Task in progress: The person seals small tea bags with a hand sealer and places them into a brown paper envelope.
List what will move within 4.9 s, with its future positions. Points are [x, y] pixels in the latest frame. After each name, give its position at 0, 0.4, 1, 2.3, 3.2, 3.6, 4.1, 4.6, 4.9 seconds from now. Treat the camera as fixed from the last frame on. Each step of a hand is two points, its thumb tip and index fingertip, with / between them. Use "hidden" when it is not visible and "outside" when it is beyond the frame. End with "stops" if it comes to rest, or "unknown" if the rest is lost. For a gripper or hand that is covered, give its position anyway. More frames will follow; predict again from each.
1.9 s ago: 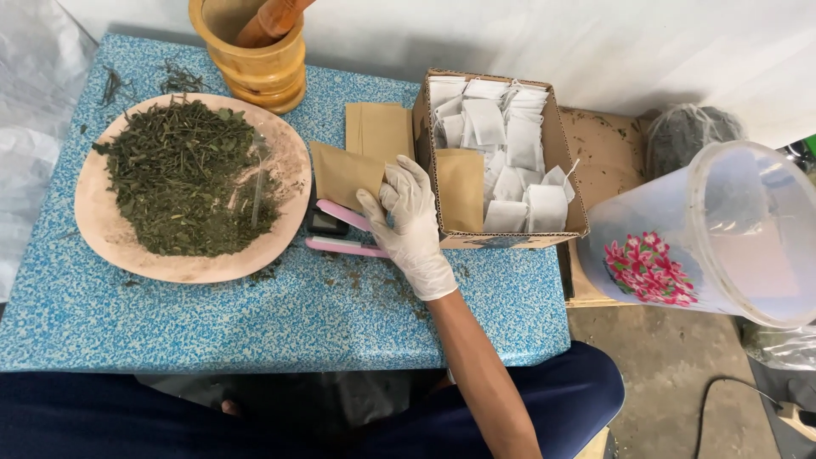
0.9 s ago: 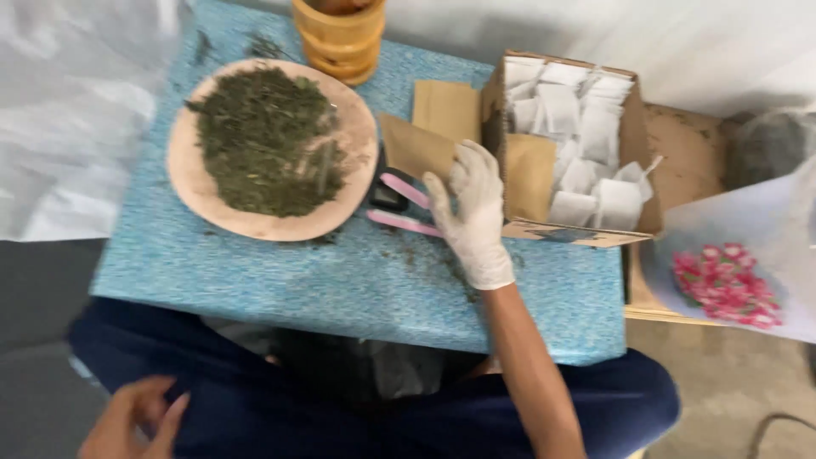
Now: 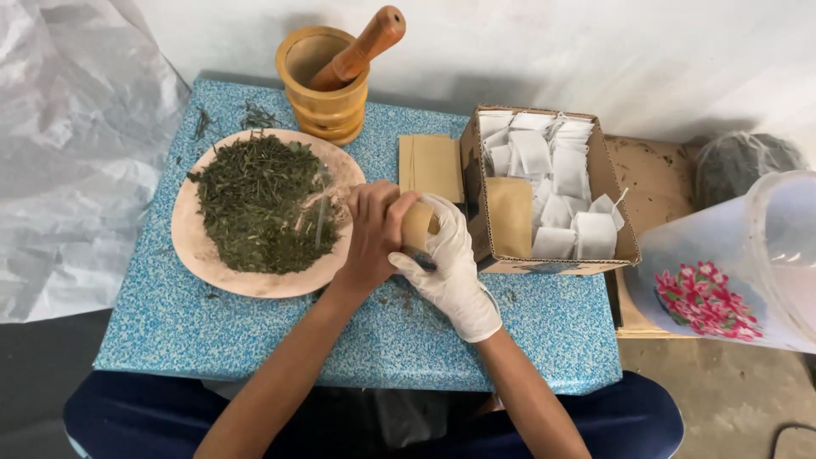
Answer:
left hand: [425, 274]/[419, 192] [432, 262]/[410, 187] [423, 249]/[409, 184] [423, 222]/[413, 202] [358, 208]/[349, 196] [382, 210]/[362, 195] [387, 206]/[360, 196] [410, 217]/[400, 180] [412, 222]/[397, 226]
right hand: [386, 257]/[423, 196] [399, 258]/[423, 197] [391, 269]/[409, 208] [437, 218]/[444, 209] [442, 216]/[450, 211] [443, 214]/[450, 209] [438, 215]/[445, 207] [439, 220]/[446, 209] [432, 220]/[446, 193]

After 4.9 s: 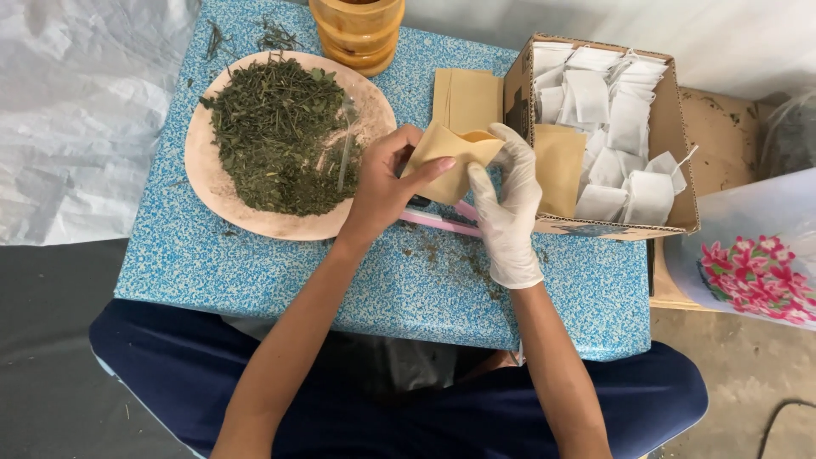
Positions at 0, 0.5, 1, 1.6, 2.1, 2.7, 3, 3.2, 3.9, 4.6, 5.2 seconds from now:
brown paper envelope: [449, 163] [446, 163] [445, 166] [376, 126] [382, 130] [373, 127] [387, 129] [395, 134] [422, 177] [425, 168] [419, 172]
pink hand sealer: [442, 215] [442, 215] [442, 215] [442, 215] [424, 202] [430, 183] [442, 167] [450, 154] [452, 167] [452, 162] [448, 169]
left hand: [452, 164]/[433, 168] [440, 152]/[426, 162] [440, 150]/[431, 163] [369, 106]/[373, 126] [373, 108]/[377, 131] [367, 112]/[371, 129] [381, 118]/[378, 137] [384, 124]/[386, 136] [415, 134]/[409, 165] [417, 154]/[409, 179] [413, 154]/[416, 148]
right hand: [474, 164]/[493, 133] [462, 161]/[461, 153] [468, 161]/[461, 156] [450, 171]/[447, 171] [410, 247]/[430, 177] [421, 212]/[438, 164] [422, 183]/[443, 133] [446, 167]/[452, 126] [432, 174]/[441, 150] [432, 173]/[442, 147] [426, 178]/[439, 148]

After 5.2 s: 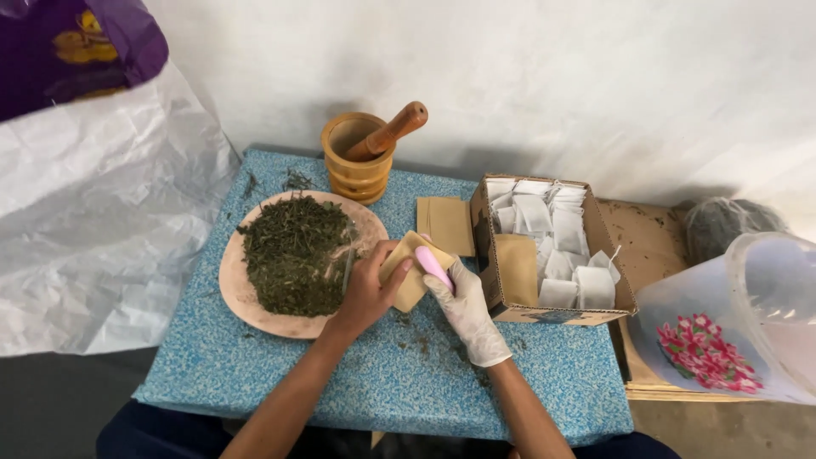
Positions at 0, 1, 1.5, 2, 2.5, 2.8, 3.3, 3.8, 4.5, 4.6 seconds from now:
left hand: [406, 258]/[408, 254] [407, 256]/[410, 264] [409, 257]/[413, 264] [409, 257]/[407, 265] [407, 255]/[398, 265] [409, 255]/[400, 263] [409, 255]/[397, 264] [398, 250]/[390, 262] [398, 250]/[396, 262] [400, 251]/[398, 261]
right hand: [417, 275]/[426, 253] [404, 286]/[415, 264] [408, 281]/[418, 260] [407, 280]/[417, 255] [414, 280]/[425, 255] [413, 279]/[424, 255] [415, 280]/[428, 253] stops

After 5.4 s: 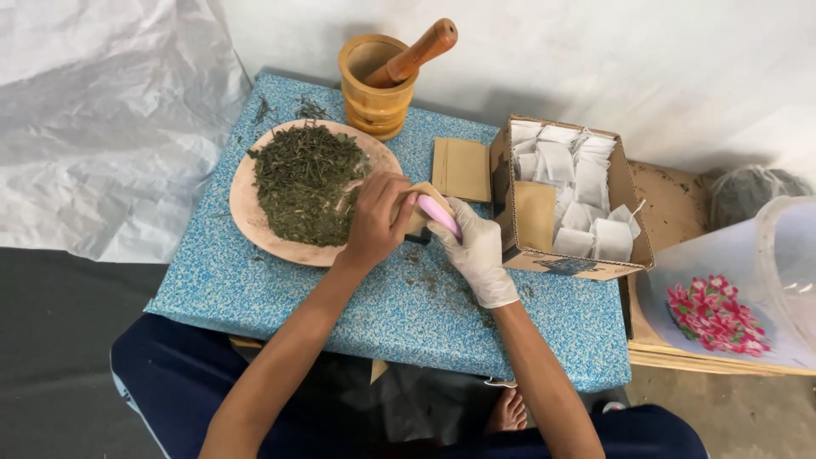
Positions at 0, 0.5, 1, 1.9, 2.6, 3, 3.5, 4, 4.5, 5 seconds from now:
brown paper envelope: [418, 208] [416, 211] [413, 211] [410, 215] [405, 212] [405, 211] [416, 221] [427, 227] [421, 234] [423, 236]
left hand: [415, 193]/[413, 201] [415, 192]/[413, 201] [411, 186]/[403, 196] [413, 198]/[397, 202] [405, 194]/[386, 203] [405, 194]/[386, 202] [416, 201]/[396, 214] [429, 206]/[406, 217] [428, 201]/[422, 215] [430, 206]/[422, 217]

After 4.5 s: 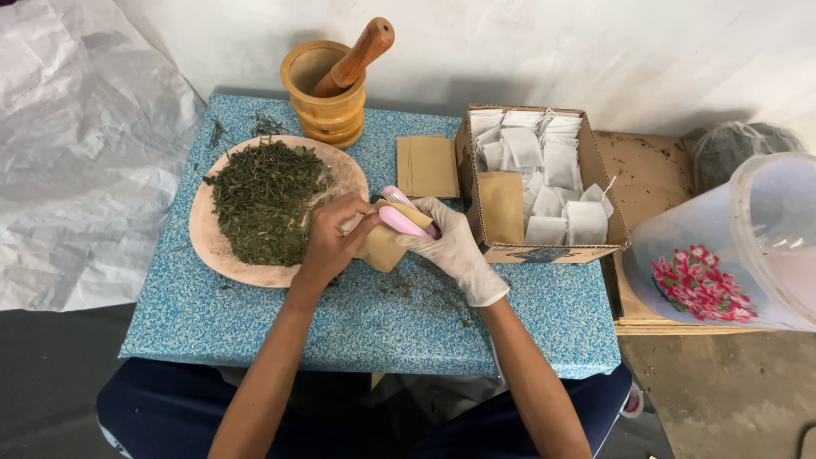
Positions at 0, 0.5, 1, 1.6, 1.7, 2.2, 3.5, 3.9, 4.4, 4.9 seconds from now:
brown paper envelope: [383, 242] [383, 245] [380, 240] [384, 233] [380, 226] [378, 230] [359, 217] [345, 200] [376, 223] [385, 211]
pink hand sealer: [407, 218] [405, 219] [405, 221] [411, 218] [411, 215] [408, 217] [411, 218] [411, 214] [416, 216] [426, 221]
left hand: [381, 210]/[379, 224] [384, 213]/[379, 225] [379, 213]/[369, 221] [377, 210]/[369, 212] [376, 211]/[359, 201] [380, 207]/[363, 221] [353, 195]/[342, 212] [332, 188]/[331, 206] [368, 202]/[367, 213] [386, 218]/[386, 204]
right hand: [387, 237]/[398, 210] [384, 234]/[390, 211] [389, 236]/[395, 212] [394, 231]/[400, 208] [395, 229]/[402, 207] [390, 232]/[398, 210] [397, 234]/[403, 215] [398, 229]/[404, 212] [401, 234]/[414, 208] [416, 227]/[408, 212]

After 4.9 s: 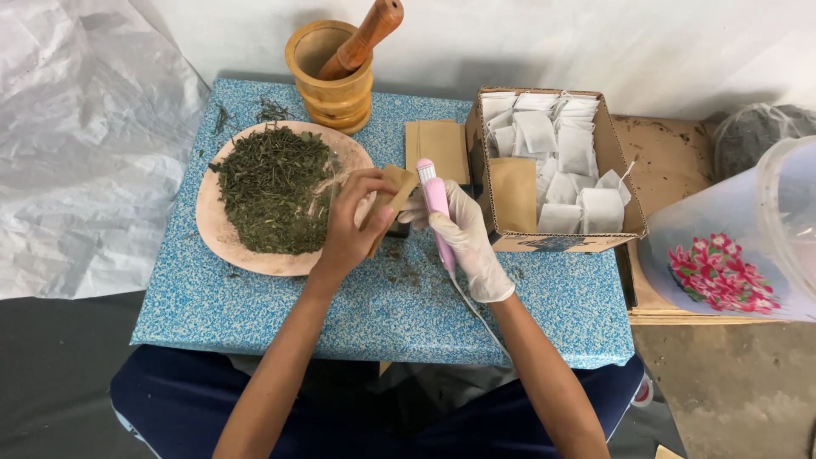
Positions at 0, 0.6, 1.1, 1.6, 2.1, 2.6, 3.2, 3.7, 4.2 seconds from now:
brown paper envelope: [394, 198] [382, 195] [388, 212] [390, 218] [388, 213] [385, 213] [383, 209] stops
pink hand sealer: [436, 208] [449, 176] [415, 195] [415, 202] [415, 199] [412, 200] [415, 199] stops
left hand: [395, 205]/[395, 190] [373, 187]/[377, 187] [375, 186]/[384, 198] [383, 192]/[387, 200] [375, 188]/[376, 199] [374, 188]/[375, 199] [371, 185]/[371, 198] stops
right hand: [426, 213]/[417, 199] [437, 192]/[443, 160] [392, 222]/[407, 181] [384, 218]/[396, 187] [406, 218]/[416, 192] [393, 215]/[405, 186] stops

